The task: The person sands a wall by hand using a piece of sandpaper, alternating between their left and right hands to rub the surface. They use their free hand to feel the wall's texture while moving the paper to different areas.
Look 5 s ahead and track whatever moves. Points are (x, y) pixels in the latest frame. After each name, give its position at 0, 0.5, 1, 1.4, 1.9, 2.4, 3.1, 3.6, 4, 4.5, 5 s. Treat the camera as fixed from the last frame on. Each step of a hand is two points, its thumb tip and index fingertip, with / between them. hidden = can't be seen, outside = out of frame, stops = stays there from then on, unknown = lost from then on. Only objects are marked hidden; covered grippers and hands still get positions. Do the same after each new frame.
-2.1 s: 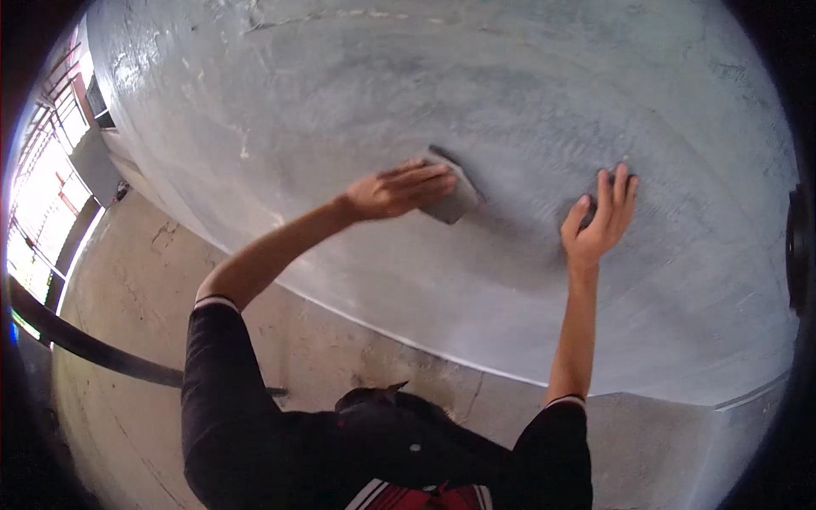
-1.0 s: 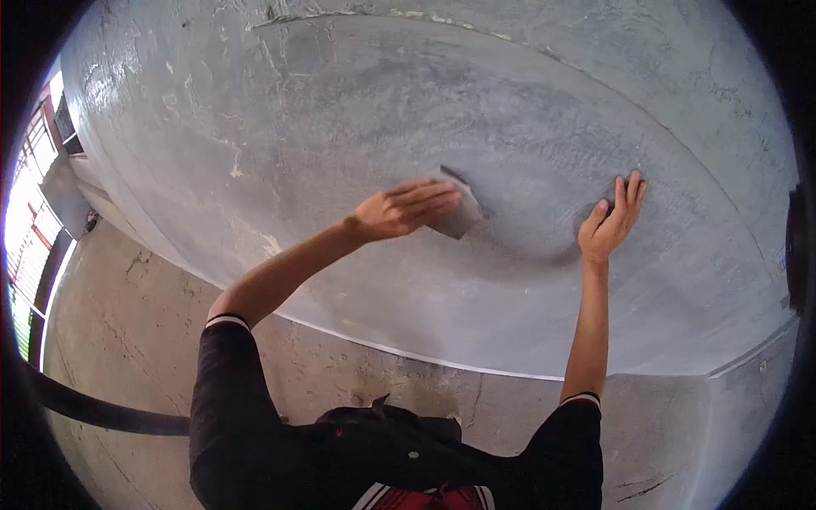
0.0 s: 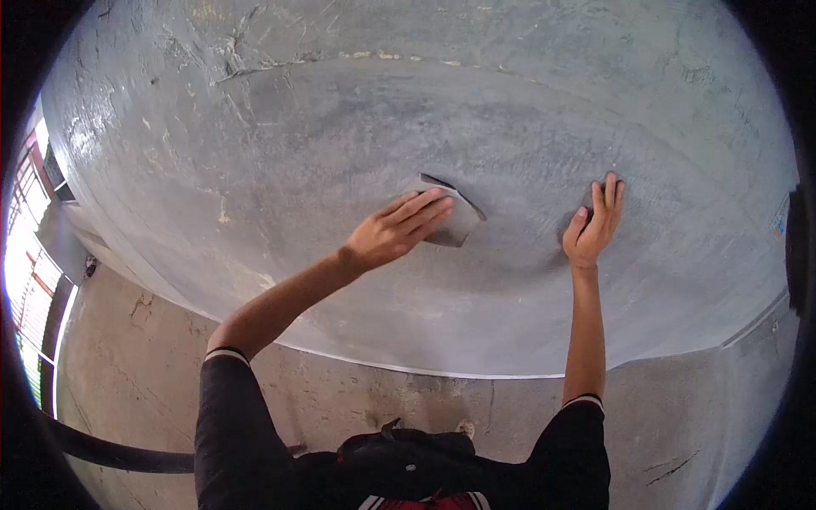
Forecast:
gray piece of sandpaper: (446, 210) (402, 111) (440, 209) (446, 201) (429, 174) (412, 130) (399, 119) (448, 221) (409, 195) (290, 126) (331, 178)
left hand: (416, 219)/(447, 204) (383, 143)/(402, 104) (407, 211)/(431, 186) (412, 204)/(443, 185) (400, 187)/(434, 169) (391, 156)/(412, 125) (414, 199)/(444, 177) (417, 232)/(449, 218) (379, 209)/(407, 193) (292, 164)/(300, 134) (311, 200)/(318, 172)

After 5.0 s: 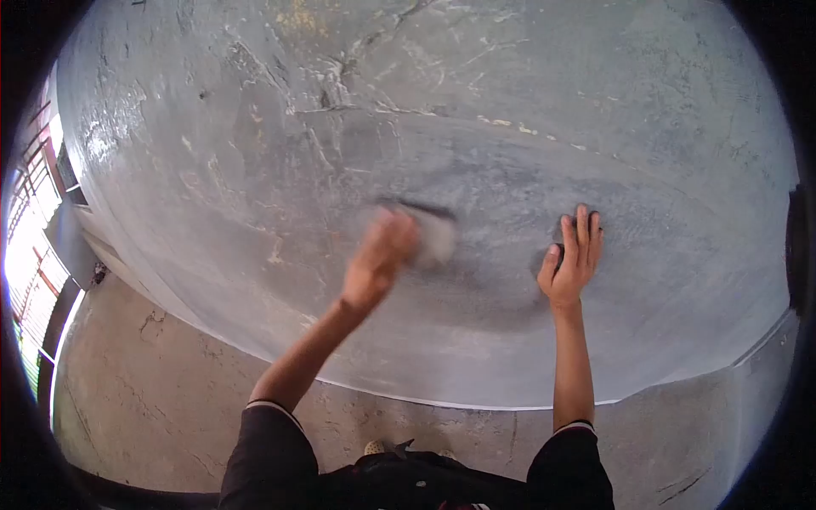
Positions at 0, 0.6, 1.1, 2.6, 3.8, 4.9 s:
gray piece of sandpaper: (418, 232) (309, 159) (343, 198) (317, 196) (368, 243) (373, 227)
left hand: (392, 252)/(407, 226) (322, 200)/(330, 161) (321, 221)/(325, 190) (301, 219)/(304, 191) (345, 251)/(354, 226) (346, 237)/(365, 207)

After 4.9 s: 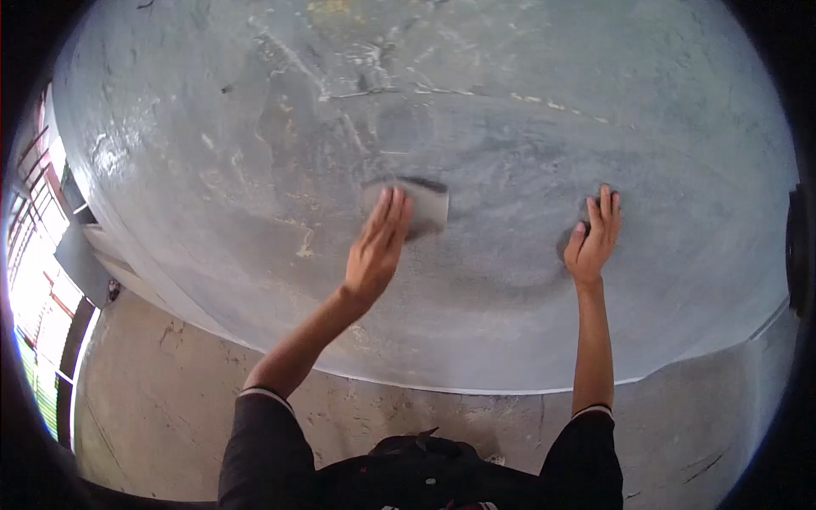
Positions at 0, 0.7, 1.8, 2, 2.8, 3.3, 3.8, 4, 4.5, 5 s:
gray piece of sandpaper: (411, 208) (406, 168) (483, 125) (521, 241) (544, 228) (522, 125) (530, 246) (529, 227) (631, 173) (520, 238)
left hand: (382, 221)/(403, 189) (401, 213)/(399, 176) (470, 178)/(500, 152) (480, 229)/(516, 216) (508, 225)/(544, 204) (494, 176)/(533, 145) (504, 272)/(526, 256) (516, 261)/(529, 249) (446, 279)/(394, 257) (459, 282)/(391, 260)
right hand: (584, 221)/(592, 197) (575, 228)/(571, 201) (593, 236)/(580, 217) (592, 239)/(584, 219) (595, 242)/(586, 223) (598, 243)/(589, 222) (535, 292)/(546, 253) (529, 265)/(534, 236) (614, 193)/(631, 167) (532, 242)/(519, 224)

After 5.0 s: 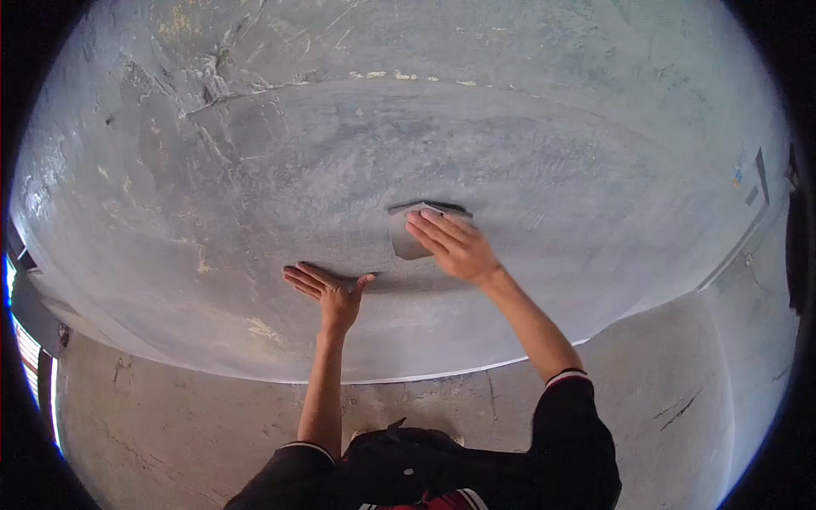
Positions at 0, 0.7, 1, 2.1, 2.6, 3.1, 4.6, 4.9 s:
gray piece of sandpaper: (426, 228) (493, 223) (451, 280) (437, 276) (461, 217) (484, 145) (422, 206) (441, 150)
right hand: (441, 230)/(422, 213) (495, 234)/(478, 216) (466, 280)/(449, 264) (454, 275)/(443, 258) (452, 237)/(435, 221) (447, 201)/(443, 172) (417, 231)/(404, 210) (412, 208)/(395, 184)

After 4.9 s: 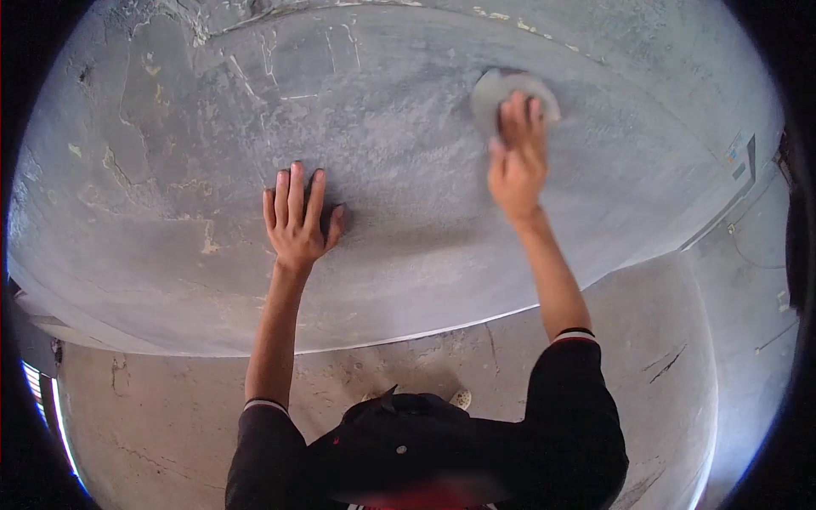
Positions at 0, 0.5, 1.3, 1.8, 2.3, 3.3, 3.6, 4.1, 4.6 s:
gray piece of sandpaper: (514, 105) (424, 213) (452, 187) (480, 123) (457, 181) (499, 142) (480, 211) (480, 190) (468, 167)
right hand: (475, 162)/(465, 136) (444, 209)/(425, 195) (458, 202)/(457, 173) (462, 167)/(465, 134) (452, 194)/(458, 162) (481, 187)/(497, 155) (476, 241)/(480, 214) (477, 229)/(470, 218) (527, 202)/(542, 173)

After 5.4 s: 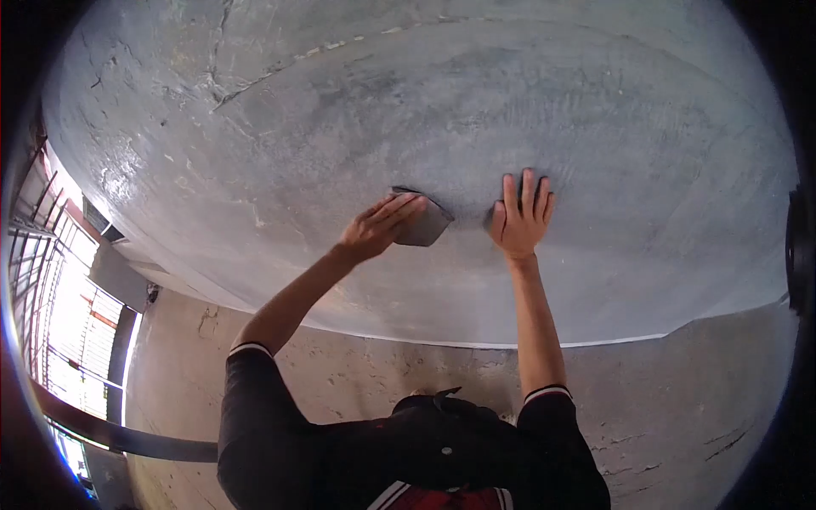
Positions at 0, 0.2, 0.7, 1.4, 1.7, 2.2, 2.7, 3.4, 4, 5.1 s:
gray piece of sandpaper: (418, 217) (356, 120) (423, 208) (429, 222) (411, 175) (411, 157) (403, 134) (409, 101) (453, 182) (451, 203)
left hand: (385, 205)/(409, 188) (354, 156)/(364, 122) (395, 211)/(417, 189) (409, 227)/(427, 210) (393, 193)/(403, 165) (381, 168)/(387, 133) (385, 168)/(404, 134) (399, 145)/(410, 103) (413, 178)/(434, 143) (414, 192)/(430, 166)

